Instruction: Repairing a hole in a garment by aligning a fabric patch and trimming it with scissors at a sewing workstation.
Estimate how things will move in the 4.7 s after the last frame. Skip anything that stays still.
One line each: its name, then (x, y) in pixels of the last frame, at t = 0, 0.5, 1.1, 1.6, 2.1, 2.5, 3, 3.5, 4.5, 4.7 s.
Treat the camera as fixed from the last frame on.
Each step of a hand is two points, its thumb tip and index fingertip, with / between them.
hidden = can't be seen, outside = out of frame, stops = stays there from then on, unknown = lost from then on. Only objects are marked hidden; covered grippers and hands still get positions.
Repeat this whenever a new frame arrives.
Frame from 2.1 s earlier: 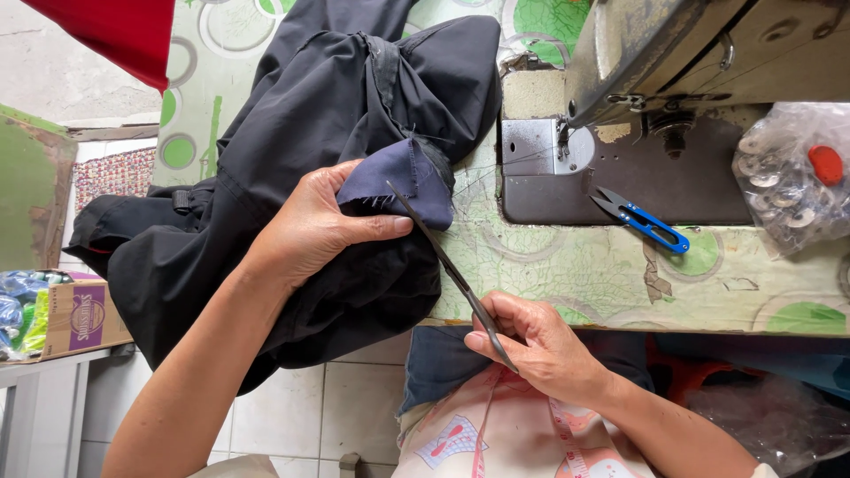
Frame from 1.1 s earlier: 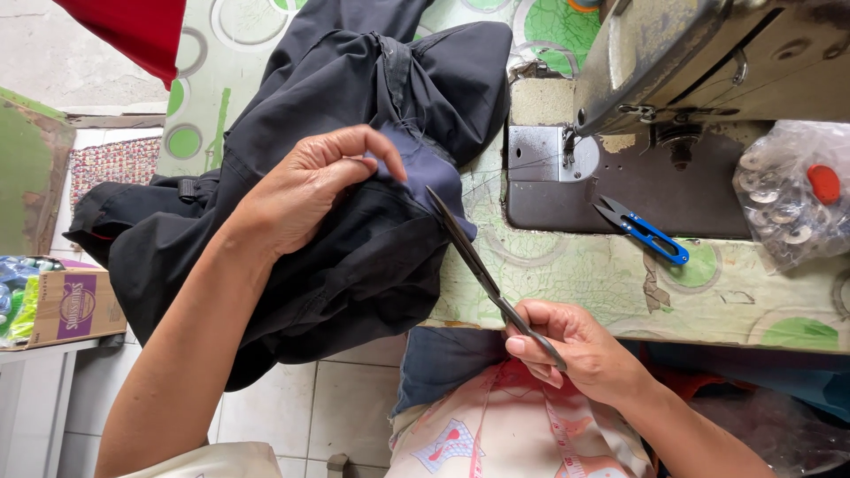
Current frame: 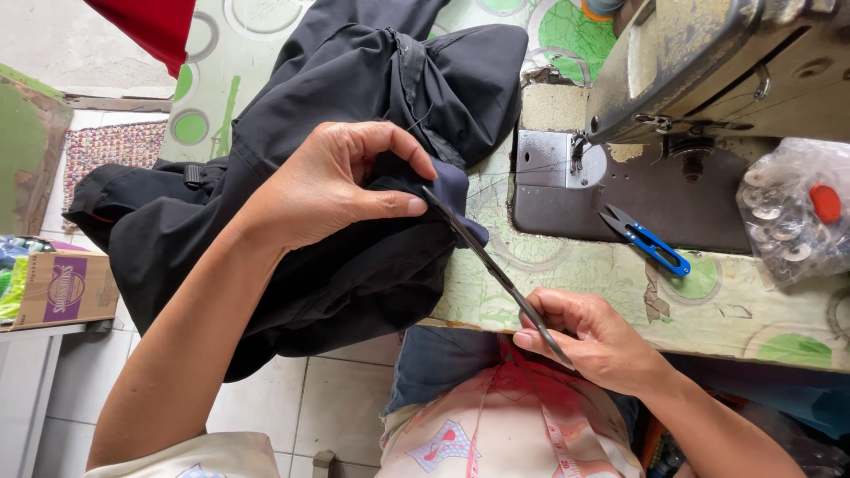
black garment with navy patch: (321, 173) (314, 176) (305, 181) (300, 184) (301, 184) (299, 185) stops
large black scissors: (505, 281) (502, 273) (522, 277) (532, 283) (528, 286) (524, 276) (530, 278) (527, 276) (508, 272) (507, 272)
navy fabric offcut: (452, 195) (457, 194) (458, 202) (461, 198) (450, 194) (456, 197) (443, 182) (459, 147) (481, 172) (491, 185)
left hand: (427, 206)/(429, 180) (425, 216)/(435, 183) (407, 179)/(429, 180) (431, 195)/(448, 195) (433, 213)/(442, 177) (430, 213)/(436, 173) (438, 216)/(451, 181) (433, 223)/(463, 197) (436, 250)/(470, 209) (435, 253)/(473, 207)
right hand: (515, 337)/(543, 344) (517, 326)/(545, 333) (537, 334)/(567, 342) (543, 341)/(572, 347) (541, 337)/(565, 348) (533, 326)/(562, 333) (544, 331)/(573, 338) (542, 327)/(568, 336) (524, 327)/(555, 329) (521, 326)/(551, 330)

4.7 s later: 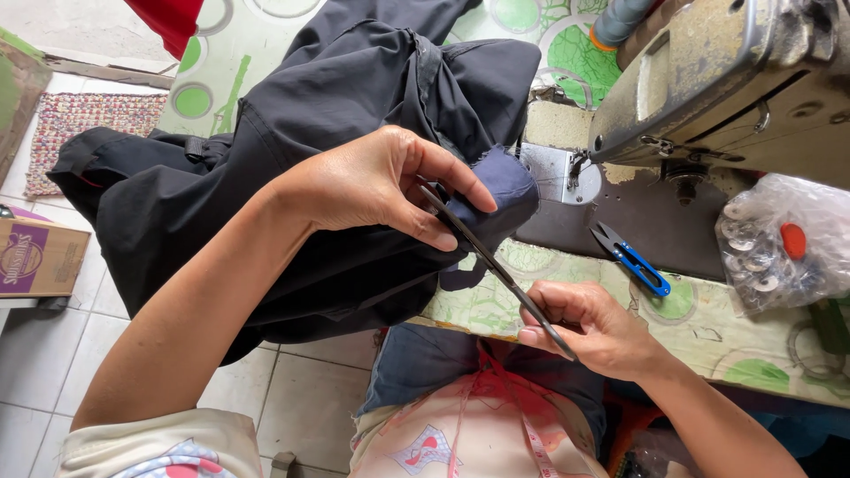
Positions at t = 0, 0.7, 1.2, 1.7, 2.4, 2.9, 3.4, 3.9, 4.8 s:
black garment with navy patch: (319, 167) (330, 162) (375, 188) (375, 188) (319, 184) (265, 170) (255, 216) (288, 215) (301, 198)
large black scissors: (507, 279) (620, 317) (721, 273) stops
navy fabric offcut: (502, 193) (491, 212) (488, 285) (607, 329) (724, 215) (723, 242) stops
left hand: (450, 251)/(490, 210) (494, 273)/(499, 252) (492, 332)/(492, 320) (607, 333)/(595, 346) (395, 150)/(371, 117) outside outside (282, 164)/(257, 113) (285, 285)/(261, 244)
right hand: (518, 332)/(546, 338) (636, 357)/(626, 359) (739, 327)/(744, 312) (646, 346)/(657, 288) (740, 280)/(758, 228) (439, 257)/(424, 197) (403, 265)/(383, 209) (461, 298)/(480, 281) (422, 117)/(416, 112)

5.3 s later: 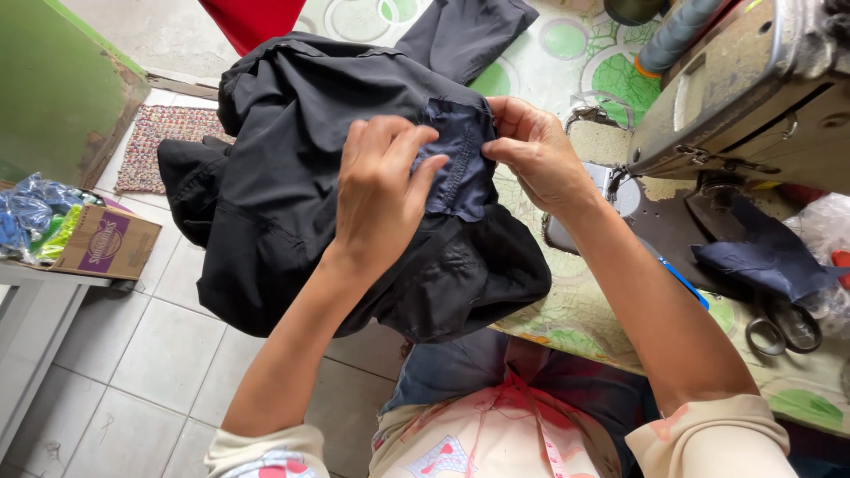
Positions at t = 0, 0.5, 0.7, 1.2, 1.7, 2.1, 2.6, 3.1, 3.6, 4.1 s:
black garment with navy patch: (365, 186) (362, 193) (358, 187) (361, 189) (370, 198) (365, 199) (360, 200) (354, 194) (338, 204) (257, 228)
blue thread snips: (677, 276) (677, 276) (676, 274) (671, 269) (497, 151) (486, 141) (448, 166) (581, 203) (671, 250) (671, 250)
left hand: (440, 160)/(429, 143) (441, 141)/(434, 141) (452, 126)/(449, 130) (469, 100)/(464, 111) (475, 103)/(466, 113) (474, 102)/(464, 113) (476, 96)/(467, 105) (310, 326)/(311, 329) (268, 331)/(255, 286) (8, 299)/(14, 277)
right hand: (478, 149)/(468, 105) (485, 158)/(484, 111) (569, 203)/(564, 171) (668, 270)/(661, 254) (474, 148)/(499, 163) (463, 137)/(487, 158) (422, 161)/(447, 185) (588, 224)/(556, 189) (470, 309)/(457, 225) (358, 182)/(347, 151)

